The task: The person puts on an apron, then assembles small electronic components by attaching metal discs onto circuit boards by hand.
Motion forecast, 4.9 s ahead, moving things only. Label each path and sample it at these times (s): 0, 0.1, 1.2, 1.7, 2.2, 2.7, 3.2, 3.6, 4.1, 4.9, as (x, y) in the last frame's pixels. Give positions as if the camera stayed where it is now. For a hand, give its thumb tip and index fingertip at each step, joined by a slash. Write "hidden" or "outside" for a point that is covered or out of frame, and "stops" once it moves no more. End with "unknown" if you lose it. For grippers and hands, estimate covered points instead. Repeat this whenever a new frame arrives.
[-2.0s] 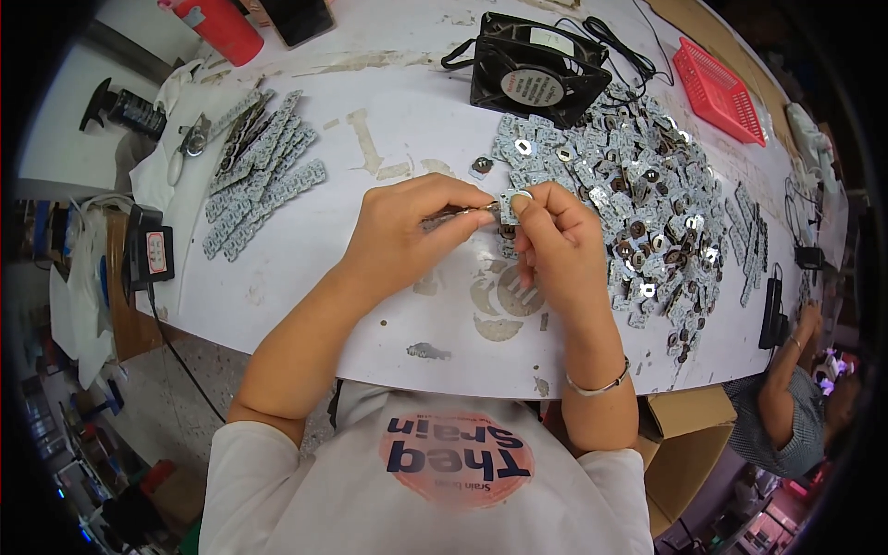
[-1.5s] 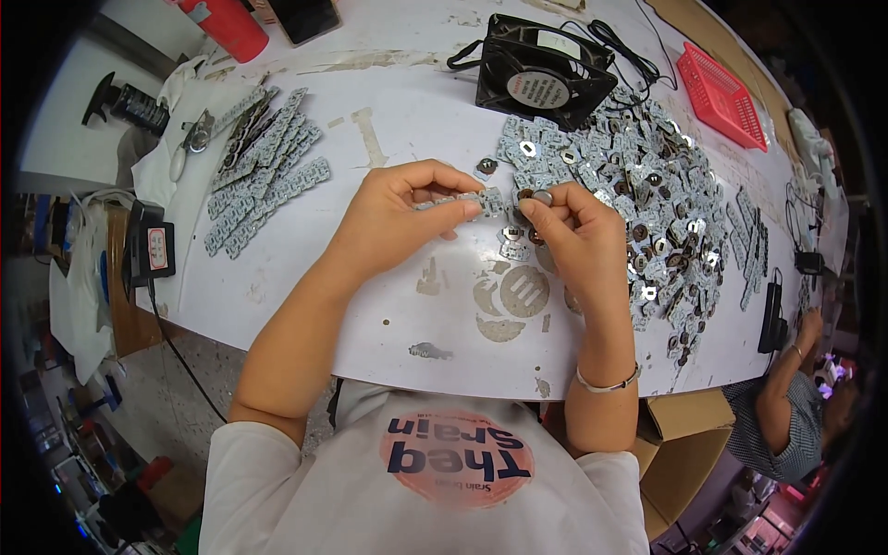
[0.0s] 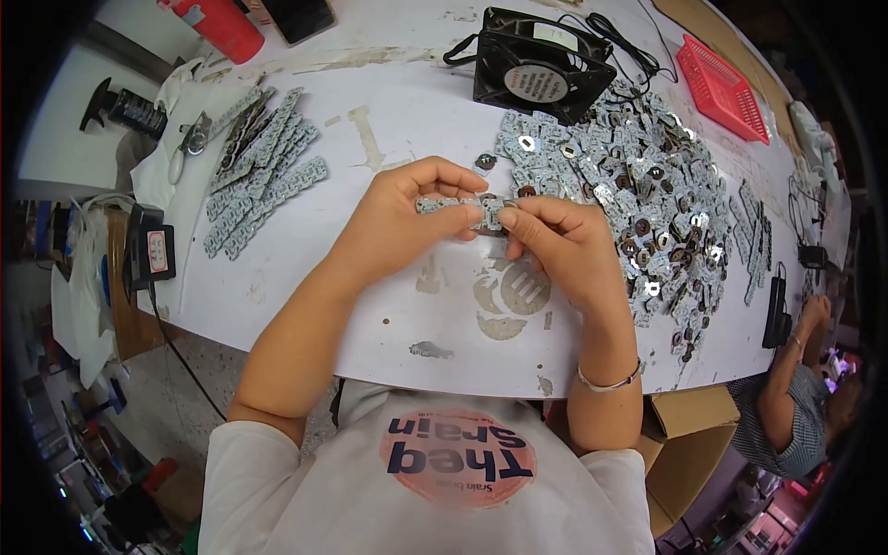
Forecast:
grey circuit board strip: (462, 208) (467, 220) (467, 197) (466, 197) (486, 197) (491, 201) (483, 204) (480, 197) (490, 212) (501, 200)
small metal disc: (508, 210) (509, 221) (528, 190) (523, 192) (523, 190) (522, 193) (500, 215) (511, 203) (518, 209) (520, 196)
left hand: (474, 209)/(481, 191) (474, 216)/(477, 198) (480, 204)/(485, 183) (468, 195)/(466, 181) (483, 208)/(485, 185) (478, 207)/(486, 189) (471, 201)/(475, 184) (465, 186)/(468, 175) (469, 204)/(480, 190) (479, 200)/(485, 179)
right hand: (516, 211)/(515, 224) (508, 226)/(508, 243) (530, 191)/(530, 207) (525, 196)/(512, 208) (519, 198)/(512, 217) (518, 198)/(511, 212) (502, 223)/(497, 231) (511, 210)/(503, 221) (514, 208)/(505, 232) (519, 197)/(511, 213)

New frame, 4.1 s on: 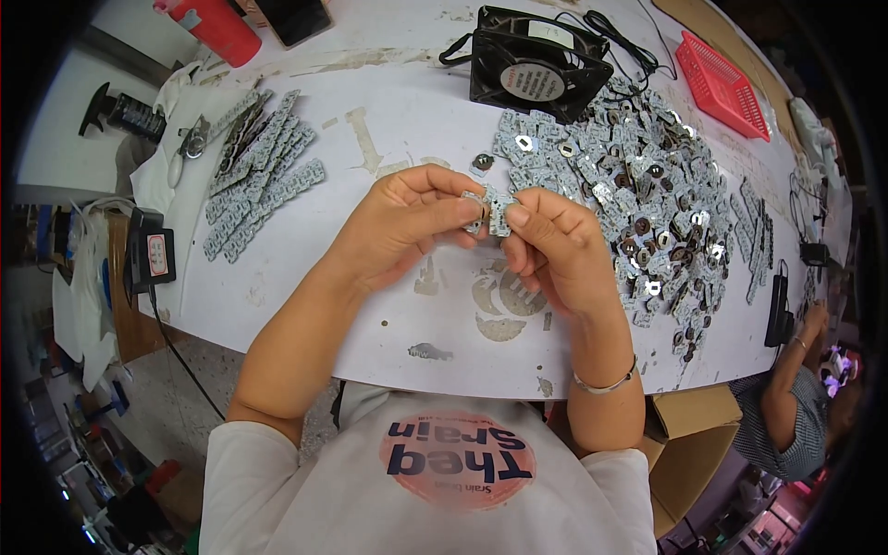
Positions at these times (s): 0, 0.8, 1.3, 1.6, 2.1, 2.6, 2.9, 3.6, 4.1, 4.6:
grey circuit board strip: (487, 212) (498, 200) (488, 206) (488, 206) (492, 227) (507, 202) hidden hidden hidden hidden
grey circuit board strip: (275, 198) (275, 198) (275, 198) (275, 198) (275, 198) (275, 198) (275, 198) (370, 229) (454, 228) (444, 214)
small metal disc: (515, 210) (518, 196) (511, 205) (513, 202) (504, 219) (552, 195) (576, 184) (492, 195) (495, 217) (502, 200)
left hand: (466, 205)/(477, 190) (476, 200)/(481, 179) (476, 208)/(486, 186) (477, 210)/(486, 191) (470, 224)/(486, 205) (487, 218)/(487, 194) (405, 202)/(411, 168) (376, 248)/(370, 211) (461, 245)/(462, 217) (456, 225)/(458, 204)
right hand: (511, 208)/(502, 233) (517, 197)/(508, 213) (519, 207)/(515, 217) (515, 211)/(508, 224) (505, 219)/(507, 243) (518, 195)/(509, 219) (570, 190)/(579, 197) (496, 204)/(487, 204) (504, 215)/(497, 228) (494, 209)/(489, 223)

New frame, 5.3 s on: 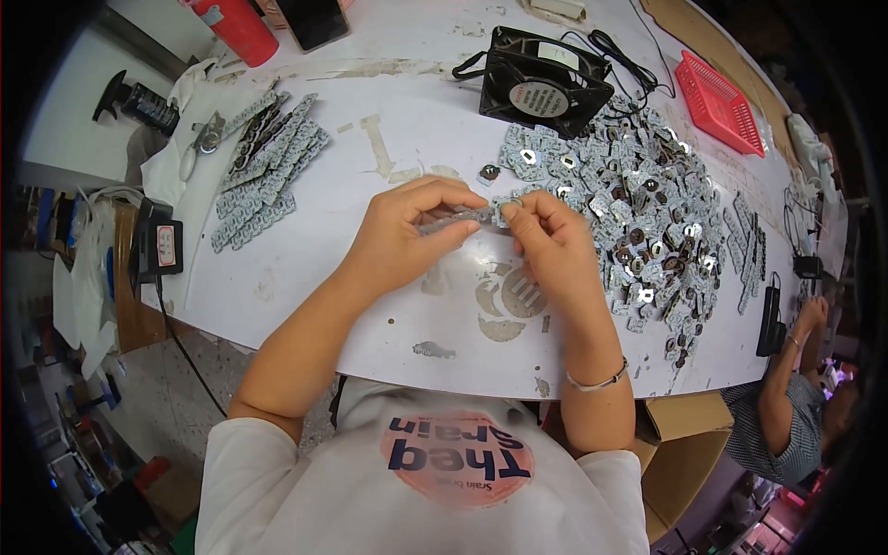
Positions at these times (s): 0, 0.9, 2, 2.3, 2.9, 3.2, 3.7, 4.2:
grey circuit board strip: (458, 218) (457, 215) (450, 224) (461, 212) (469, 211) (474, 212) (471, 220) (475, 211)
small metal disc: (511, 207) (511, 206) (492, 231) (507, 210) (508, 206) (527, 199) (504, 217) (509, 207)
right hand: (510, 212)/(508, 224) (507, 213)/(501, 228) (495, 236)/(493, 251) (502, 220)/(498, 238) (504, 212)/(499, 231) (517, 209)/(514, 217) (500, 225)/(494, 247) (507, 211)/(504, 231)

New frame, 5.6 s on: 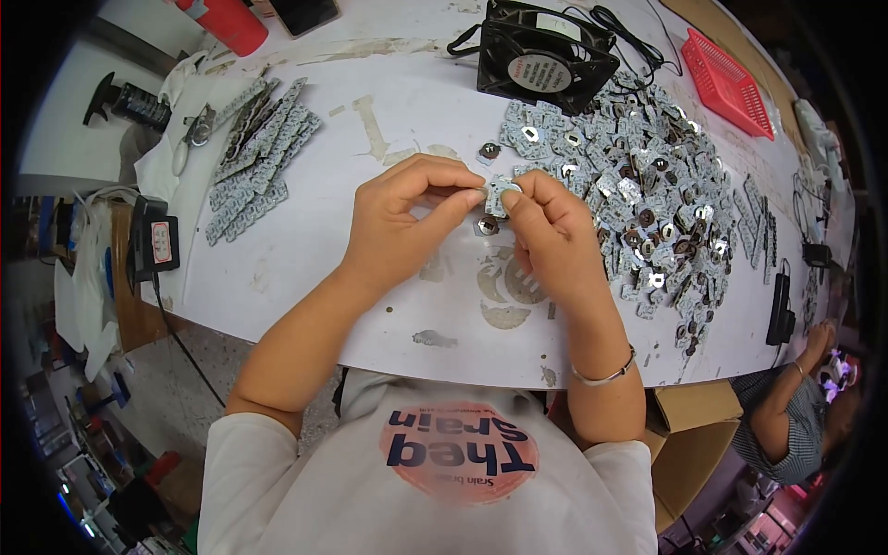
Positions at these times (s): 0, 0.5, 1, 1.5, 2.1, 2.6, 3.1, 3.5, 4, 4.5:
grey circuit board strip: (486, 194) (489, 194) (485, 197) (491, 216) (498, 201) (508, 183) (502, 185) hidden hidden hidden
small metal disc: (511, 193) (510, 190) (527, 182) (501, 210) (510, 196) (522, 178) (562, 174) (589, 172) (562, 170) (533, 177)
pile of circuit board strips: (259, 153) (259, 153) (259, 153) (259, 153) (259, 153) (259, 153) (259, 153) (259, 153) (270, 173) (291, 190)
left hand: (467, 199)/(471, 184) (468, 193)/(472, 177) (475, 200)/(482, 175) (467, 217)/(483, 193) (471, 201)/(477, 187) (484, 200)/(485, 176) (483, 196)/(483, 175) (465, 192)/(465, 154) (334, 159)/(307, 121) (318, 130)/(315, 95)
right hand: (505, 199)/(499, 211) (510, 195)/(502, 210) (532, 187)/(527, 196) (502, 212)/(513, 241) (511, 199)/(517, 230) (523, 183)/(512, 199) (513, 183)/(507, 202) (575, 176)/(580, 184) (558, 173)/(564, 183) (527, 185)/(535, 189)

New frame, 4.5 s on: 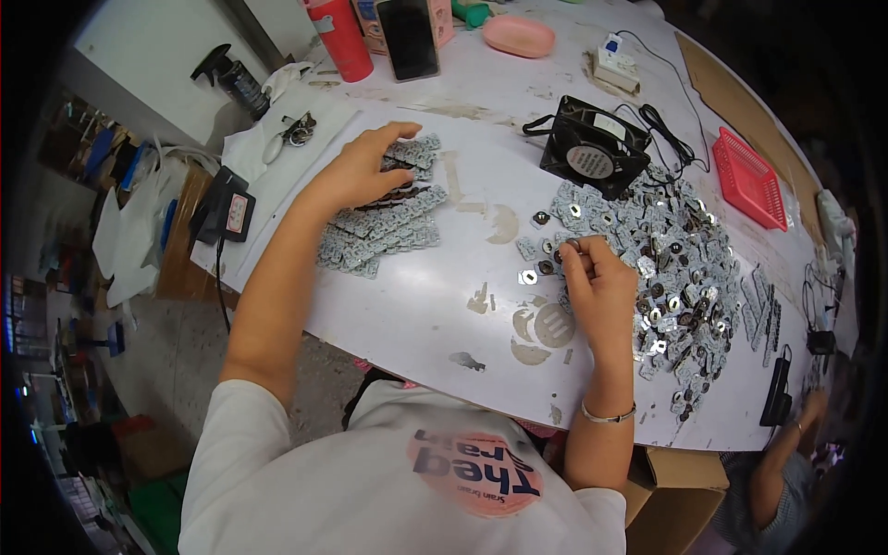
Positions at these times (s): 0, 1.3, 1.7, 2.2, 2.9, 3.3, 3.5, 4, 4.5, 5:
grey circuit board strip: hidden (530, 247) (507, 275) (522, 258) (524, 257) (521, 257) (525, 271) (518, 253) (531, 253) (521, 262)
small metal disc: (573, 244) (571, 242) (544, 284) (560, 256) (570, 252) (560, 267) (553, 274) (561, 253) (573, 251) (555, 270)
left hand: (410, 167)/(415, 137) (526, 265)/(535, 243) (505, 279)/(511, 269) (524, 266)/(529, 253) (535, 265)/(543, 251) (527, 264)/(529, 253) (526, 274)/(527, 264) (531, 258)/(535, 244) (537, 267)/(550, 250) (526, 266)/(531, 256)
right hand: (568, 250)/(573, 254) (575, 245)/(561, 250) (549, 284)/(545, 297) (554, 263)/(544, 274) (566, 256)/(561, 268) (564, 272)/(561, 281) (554, 279)/(550, 292) (561, 256)/(557, 271) (570, 257)/(568, 273) (552, 275)/(546, 285)

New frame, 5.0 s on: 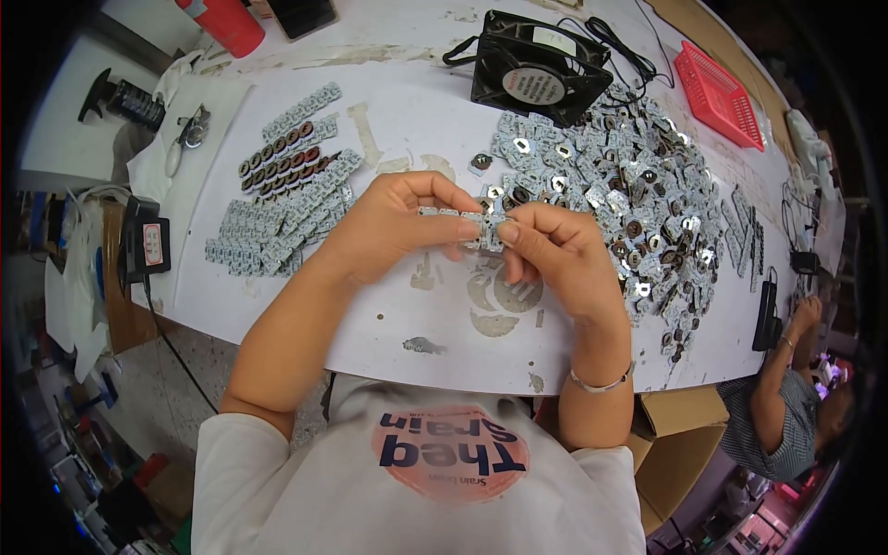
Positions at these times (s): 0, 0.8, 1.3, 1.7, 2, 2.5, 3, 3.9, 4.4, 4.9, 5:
grey circuit board strip: (462, 223) (472, 199) (483, 202) (488, 201) (490, 202) (481, 206) (484, 196) (485, 202) (490, 222) (498, 206) (503, 198)
small metal disc: (506, 226) (520, 201) (518, 199) (522, 196) (521, 192) (524, 209) (518, 192) (573, 186) (513, 217) (516, 198) (519, 188)
left hand: (469, 228)/(474, 212) (477, 204)/(482, 188) (480, 211)/(483, 194) (480, 209)/(484, 191) (483, 213)/(488, 197) (484, 206)/(486, 191) (478, 201)/(482, 180) (483, 212)/(494, 190) (480, 218)/(479, 206) (477, 215)/(481, 198) (478, 209)/(482, 192)
right hand: (504, 233)/(497, 245) (518, 205)/(510, 218) (514, 205)/(510, 217) (519, 200)/(509, 215) (520, 197)/(510, 213) (527, 219)/(530, 225) (515, 199)/(511, 225) (554, 195)/(557, 208) (513, 222)/(508, 237) (510, 200)/(500, 217) (515, 193)/(506, 206)

